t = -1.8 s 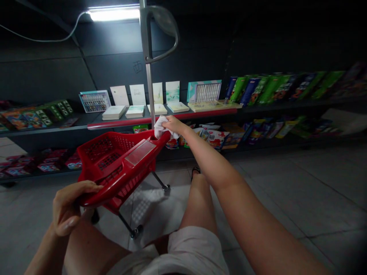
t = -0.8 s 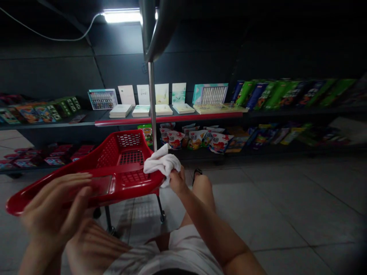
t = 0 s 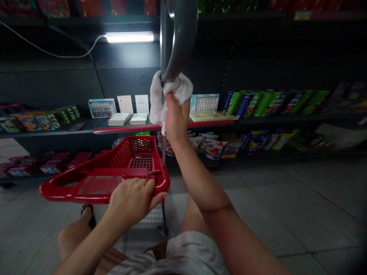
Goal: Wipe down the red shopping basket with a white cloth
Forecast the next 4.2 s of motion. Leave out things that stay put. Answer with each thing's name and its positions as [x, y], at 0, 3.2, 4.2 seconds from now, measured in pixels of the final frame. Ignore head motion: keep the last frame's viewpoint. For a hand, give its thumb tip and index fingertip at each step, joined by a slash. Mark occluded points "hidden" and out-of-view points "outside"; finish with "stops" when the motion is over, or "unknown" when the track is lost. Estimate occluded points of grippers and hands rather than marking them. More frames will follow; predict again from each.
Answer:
small red shopping cart: [127, 170] [136, 163] [138, 162]
white cloth: [169, 93] [152, 167] [150, 179]
left hand: [164, 194]/[148, 193] [129, 191]/[116, 195] [126, 180]/[116, 182]
right hand: [170, 91]/[170, 72] [150, 179]/[148, 168] [150, 187]/[146, 187]

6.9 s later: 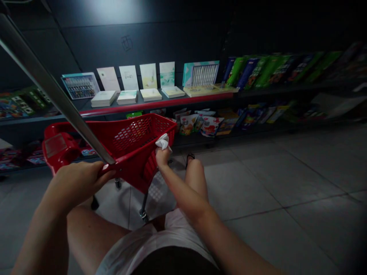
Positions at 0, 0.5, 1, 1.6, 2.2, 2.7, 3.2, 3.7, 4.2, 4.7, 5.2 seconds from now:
small red shopping cart: [123, 149] [121, 148] [116, 150] [114, 147] [112, 148] [105, 155] [101, 163] [97, 170] [100, 163] [98, 156] [98, 157]
white cloth: [163, 142] [142, 180] [179, 134] [161, 139] [156, 141] [140, 151] [151, 149] [167, 155] [162, 149] [158, 157] [159, 149]
left hand: [114, 172]/[103, 175] [99, 174]/[94, 170] [105, 164]/[91, 174] [142, 154]/[125, 155] [140, 159]/[120, 157] [128, 166]/[109, 166] [117, 176]/[100, 176] [99, 190]/[86, 191] [91, 170]/[82, 174] [153, 170]/[144, 170] [153, 176]/[142, 177]
right hand: [161, 151]/[159, 145] [144, 191]/[139, 185] [177, 135]/[176, 131] [157, 139]/[160, 136] [152, 147]/[151, 142] [139, 162]/[135, 150] [153, 154]/[151, 152] [171, 161]/[168, 160] [167, 156]/[163, 155] [163, 163]/[160, 163] [163, 152]/[160, 153]

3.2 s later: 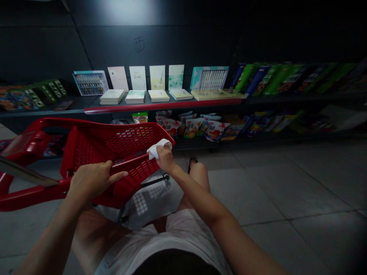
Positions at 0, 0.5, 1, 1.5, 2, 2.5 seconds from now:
small red shopping cart: [110, 159] [106, 166] [108, 160] [107, 152] [108, 154] [107, 155]
white cloth: [158, 149] [174, 156] [169, 150] [164, 158] [165, 149] [165, 143]
left hand: [125, 173]/[108, 172] [107, 186]/[94, 186] [100, 165]/[90, 169] [160, 170]/[150, 170] [160, 176]/[148, 177] [161, 182]/[149, 181]
right hand: [160, 154]/[157, 152] [177, 163]/[174, 161] [173, 157]/[169, 156] [169, 164]/[166, 163] [170, 153]/[167, 154] [169, 149]/[167, 150]

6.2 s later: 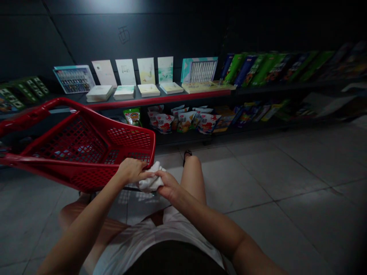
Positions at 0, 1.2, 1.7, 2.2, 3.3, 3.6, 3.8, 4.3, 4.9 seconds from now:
small red shopping cart: [92, 149] [99, 157] [104, 167] [104, 170] [141, 160] [136, 155] [130, 154] [118, 152] [112, 153]
white cloth: hidden [162, 149] [158, 156] [130, 143] [158, 112] [165, 103] [160, 126] [156, 122] [151, 119]
left hand: [155, 175]/[143, 170] [161, 195]/[150, 194] [153, 231]/[143, 227] [151, 234]/[140, 232] [143, 202]/[128, 203] [130, 187]/[119, 190] [140, 198]/[135, 189] [131, 196]/[132, 189] [121, 196]/[120, 195]

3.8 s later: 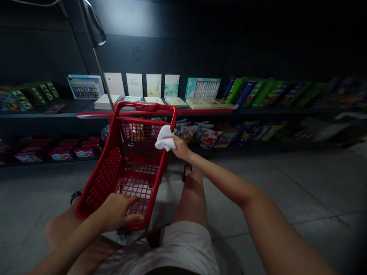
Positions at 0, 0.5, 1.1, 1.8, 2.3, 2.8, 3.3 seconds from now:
small red shopping cart: [133, 164] [121, 161] [115, 162] [113, 159] [114, 160] [115, 159] [116, 157]
white cloth: [165, 138] [161, 134] [156, 130] [125, 198] [161, 136] [158, 142] [156, 147]
left hand: [140, 215]/[134, 202] [129, 211]/[131, 203] [119, 210]/[118, 208] [119, 213]/[118, 202] [122, 207]/[121, 201] [124, 204]/[123, 200] [125, 206]/[126, 199]

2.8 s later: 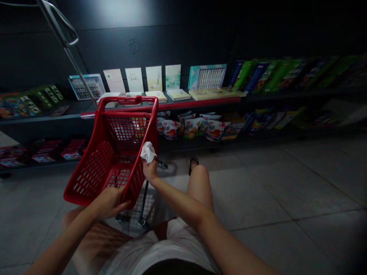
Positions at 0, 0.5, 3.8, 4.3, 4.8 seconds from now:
white cloth: [161, 138] [159, 143] hidden [133, 170] [132, 178]
left hand: [129, 200]/[128, 196] [130, 202]/[131, 196] [134, 201]/[132, 193] [136, 202]/[127, 195] [113, 203]/[105, 200]

